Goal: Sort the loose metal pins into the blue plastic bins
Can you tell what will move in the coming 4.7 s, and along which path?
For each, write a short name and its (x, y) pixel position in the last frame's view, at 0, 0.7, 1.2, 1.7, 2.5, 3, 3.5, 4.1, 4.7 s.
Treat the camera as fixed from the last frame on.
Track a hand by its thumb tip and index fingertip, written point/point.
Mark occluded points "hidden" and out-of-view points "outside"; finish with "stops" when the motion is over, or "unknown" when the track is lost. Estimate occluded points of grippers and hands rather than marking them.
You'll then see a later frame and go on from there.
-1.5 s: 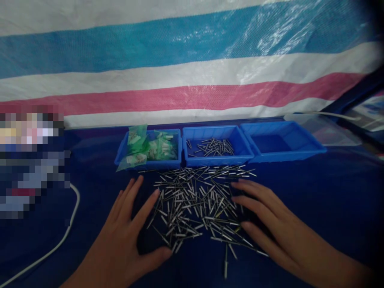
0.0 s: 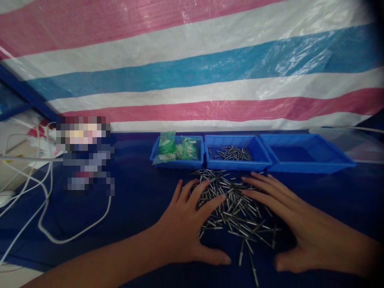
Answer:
pile of metal pins: (231, 205) (225, 193) (222, 190) (230, 192) stops
metal pin: hidden hidden hidden hidden (239, 205) (240, 205) (240, 204) (246, 181) hidden
left hand: (230, 270)/(225, 197) (246, 229)/(236, 196) (248, 255)/(243, 205) outside/(262, 276) (241, 217)/(239, 212) (238, 210)/(238, 209) (236, 207)/(237, 206) (234, 204)/(231, 192) (228, 217)/(225, 211)
right hand: (273, 262)/(244, 196) (236, 203)/(226, 190) (237, 195)/(229, 189) (242, 195)/(236, 191) (245, 213)/(238, 211) (241, 214)/(236, 217) (242, 213)/(237, 216) (257, 187)/(254, 186) (241, 218)/(234, 214)

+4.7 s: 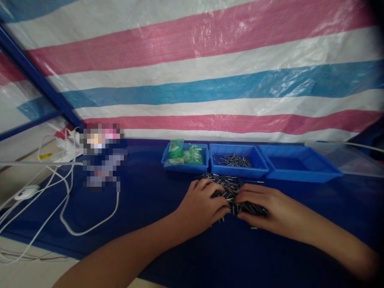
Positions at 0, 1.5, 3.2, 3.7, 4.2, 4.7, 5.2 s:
metal pin: hidden (252, 181) (232, 154) (236, 158) hidden hidden hidden
metal pin: hidden hidden hidden hidden (215, 166) (226, 178) (226, 177)
left hand: (231, 212)/(228, 207) (233, 204)/(232, 206) unknown
right hand: (241, 212)/(236, 209) (255, 188)/(246, 181) (239, 157)/(242, 158) (246, 158)/(245, 164) (277, 142)/(271, 139) (236, 181)/(233, 177) (230, 178)/(229, 181)

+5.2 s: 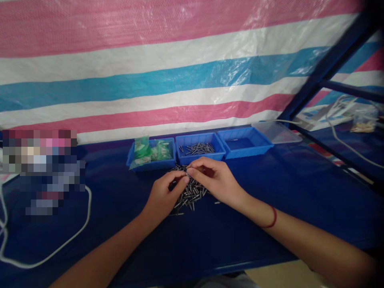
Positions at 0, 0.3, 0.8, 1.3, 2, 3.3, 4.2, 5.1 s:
metal pin: hidden hidden hidden hidden hidden (199, 176) (236, 142) hidden
left hand: (187, 180)/(189, 179) (188, 181)/(190, 180) (185, 180)/(186, 179) (196, 199)/(197, 192) (199, 193)/(197, 192) (198, 182)/(197, 181) (194, 182)/(195, 180) (198, 191)/(198, 187)
right hand: (189, 172)/(190, 175) (192, 175)/(190, 175) (204, 170)/(201, 173) (230, 146)/(231, 144) (199, 193)/(199, 196) (205, 178)/(201, 179) (242, 138)/(240, 136) (205, 185)/(202, 188)

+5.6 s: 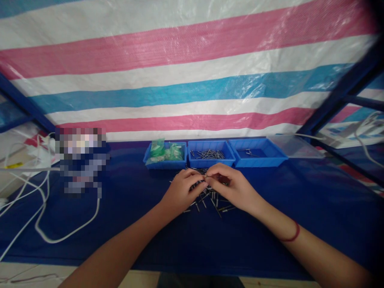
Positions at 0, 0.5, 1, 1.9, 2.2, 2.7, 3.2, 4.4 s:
metal pin: (205, 178) (206, 179) (207, 173) (243, 150) hidden hidden hidden hidden
metal pin: hidden hidden hidden hidden hidden (203, 177) (205, 174) (246, 152)
left hand: (207, 185)/(207, 184) (209, 186)/(209, 186) (203, 180)/(203, 181) (204, 192)/(203, 189) (202, 187)/(202, 188) (200, 178)/(203, 177) (202, 181)/(205, 179) (205, 191)/(204, 184)
right hand: (208, 180)/(206, 180) (208, 178)/(208, 179) (211, 174)/(211, 176) (245, 152)/(247, 150) (217, 174)/(214, 173) (207, 184)/(203, 184) (208, 177)/(209, 179) (250, 151)/(250, 152)

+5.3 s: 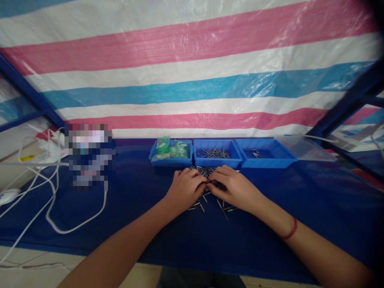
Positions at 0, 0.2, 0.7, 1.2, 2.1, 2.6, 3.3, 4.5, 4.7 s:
metal pin: hidden (208, 181) (209, 173) (210, 171) (211, 169) (255, 149) hidden hidden hidden
left hand: (207, 186)/(207, 184) (204, 182)/(207, 183) (208, 177)/(208, 170) (207, 175)/(208, 174) (207, 176)/(207, 174) (211, 191)/(209, 185) (205, 184)/(206, 182) (205, 174)/(206, 177) (205, 173)/(205, 176)
right hand: (211, 186)/(209, 185) (211, 186)/(208, 184) (211, 180)/(207, 181) (211, 180)/(206, 182) (217, 171)/(216, 172) (259, 146)/(260, 145) (211, 187)/(207, 183) (212, 177)/(204, 175) (210, 178)/(205, 180)

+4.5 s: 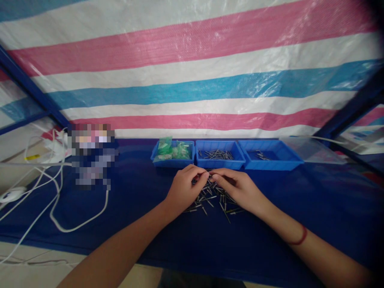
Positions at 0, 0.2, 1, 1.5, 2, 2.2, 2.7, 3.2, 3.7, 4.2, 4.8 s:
metal pin: (210, 174) (210, 173) (223, 163) (248, 152) hidden hidden hidden hidden hidden hidden hidden
metal pin: hidden hidden hidden hidden hidden (208, 179) (212, 172) (213, 173) (215, 173) (213, 174) (254, 155)
left hand: (208, 176)/(208, 178) (207, 175)/(208, 177) (212, 183)/(212, 178) (211, 190)/(210, 190) (208, 184)/(204, 185) (207, 179)/(206, 181) (207, 176)/(208, 172) (209, 177)/(210, 176) (212, 180)/(213, 180) (209, 177)/(209, 176) (209, 189)/(210, 187)
right hand: (214, 178)/(206, 176) (213, 180)/(207, 181) (234, 161)/(233, 165) (249, 154)/(249, 155) (214, 184)/(212, 184) (212, 186)/(209, 184) (215, 178)/(213, 180) (217, 175)/(217, 178) (219, 176)/(218, 177) (217, 177)/(216, 179) (258, 151)/(260, 146)

